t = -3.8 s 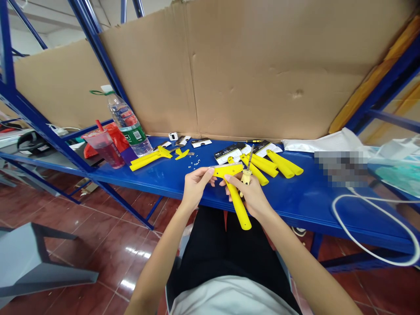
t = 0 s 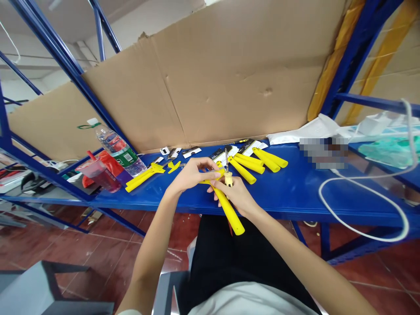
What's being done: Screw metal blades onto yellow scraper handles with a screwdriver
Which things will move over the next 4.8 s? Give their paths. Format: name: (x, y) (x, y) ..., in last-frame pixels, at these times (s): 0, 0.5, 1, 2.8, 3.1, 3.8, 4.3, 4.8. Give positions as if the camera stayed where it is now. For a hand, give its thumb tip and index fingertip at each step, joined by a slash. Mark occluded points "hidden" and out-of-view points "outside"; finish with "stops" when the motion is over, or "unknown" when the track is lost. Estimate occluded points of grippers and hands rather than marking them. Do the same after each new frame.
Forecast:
yellow scraper handle with blade: (224, 200) (225, 195) (228, 196) (188, 178) (185, 180) (222, 182) (228, 193) (228, 195)
yellow and black screwdriver: (228, 178) (233, 176) (235, 174) (186, 188) (188, 193) (226, 161) (238, 174) (234, 176)
left hand: (221, 174)/(218, 172) (205, 166)/(203, 166) (216, 175)/(218, 174) (196, 172)/(198, 161) (199, 168)/(207, 163) (196, 168)/(195, 176) (203, 169)/(201, 168) (201, 170)/(201, 163)
right hand: (207, 180)/(210, 186) (212, 175)/(214, 182) (214, 174)/(220, 180) (209, 170)/(206, 160) (212, 171)/(206, 156) (206, 166)/(211, 168) (219, 173)/(218, 177) (215, 176)/(215, 182)

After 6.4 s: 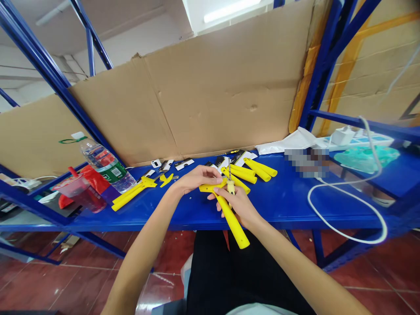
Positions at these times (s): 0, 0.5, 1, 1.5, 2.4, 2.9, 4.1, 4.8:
yellow scraper handle with blade: (228, 211) (227, 209) (229, 208) (226, 209) (225, 212) (226, 211) (222, 201) (215, 195)
left hand: (224, 182)/(222, 182) (225, 184)/(225, 176) (208, 170)/(209, 166) (192, 197)/(190, 198) (206, 188)/(205, 190) (207, 191)/(204, 185) (223, 208)/(220, 182) (216, 211)/(219, 182)

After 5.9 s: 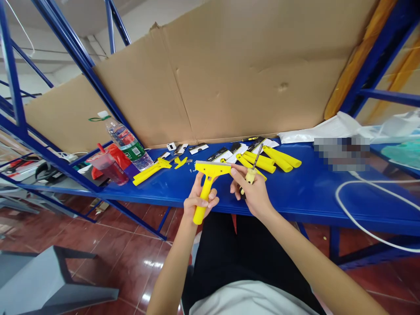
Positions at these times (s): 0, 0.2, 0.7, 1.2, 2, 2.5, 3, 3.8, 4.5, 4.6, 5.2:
yellow scraper handle with blade: (207, 187) (207, 187) (192, 180) (165, 178) (166, 178) (166, 177) (167, 178) (173, 178) stops
yellow and black screwdriver: (250, 176) (251, 176) (251, 173) (202, 165) (206, 156) (205, 157) (207, 157) (211, 149) (207, 157) (207, 157) (211, 155)
left hand: (208, 203)/(204, 166) (209, 204)/(206, 168) (196, 188)/(187, 161) (168, 184)/(155, 163) (169, 185)/(155, 161) (170, 185)/(153, 160) (169, 185)/(156, 161) (176, 180)/(168, 164) stops
right hand: (230, 170)/(226, 165) (231, 169)/(227, 166) (236, 164)/(235, 170) (201, 168)/(205, 163) (206, 155)/(207, 153) (207, 156)/(207, 154) (208, 153)/(210, 151) (211, 147)/(215, 144) (208, 156)/(209, 154) (208, 156)/(209, 153) (211, 153)/(213, 151)

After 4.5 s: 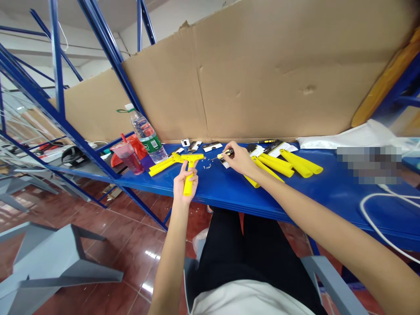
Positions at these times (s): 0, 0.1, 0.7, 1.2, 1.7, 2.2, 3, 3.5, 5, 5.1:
yellow and black screwdriver: (223, 155) (223, 154) (227, 153) (223, 154) (225, 154) (226, 154) (226, 143) (226, 144) (224, 148) (224, 148)
right hand: (224, 154)/(226, 152) (224, 153)/(226, 151) (227, 151)/(230, 149) (224, 154)/(226, 151) (226, 152)/(228, 150) (226, 151)/(230, 148) (227, 139)/(233, 139) (225, 139)/(232, 140) (221, 144)/(229, 144) (221, 144)/(229, 144)

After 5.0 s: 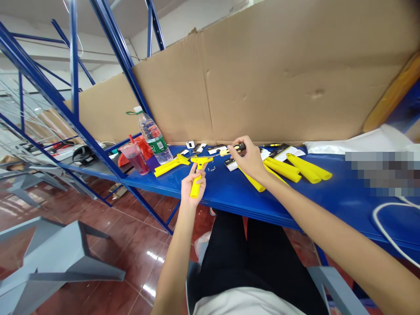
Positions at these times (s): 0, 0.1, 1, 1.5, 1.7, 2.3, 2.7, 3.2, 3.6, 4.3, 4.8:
left hand: (201, 175)/(195, 159) (201, 176)/(195, 159) (204, 177)/(194, 158) (204, 178)/(195, 156) (205, 178)/(197, 156) (208, 179)/(199, 156) (204, 179)/(196, 156) (209, 180)/(200, 157) (207, 179)/(199, 158) stops
right hand: (226, 146)/(234, 146) (226, 146)/(234, 146) (228, 146)/(235, 145) (229, 144)/(237, 146) (231, 143)/(238, 142) (231, 144)/(240, 139) (230, 146)/(235, 137) (227, 148)/(234, 145) (229, 150)/(234, 137) stops

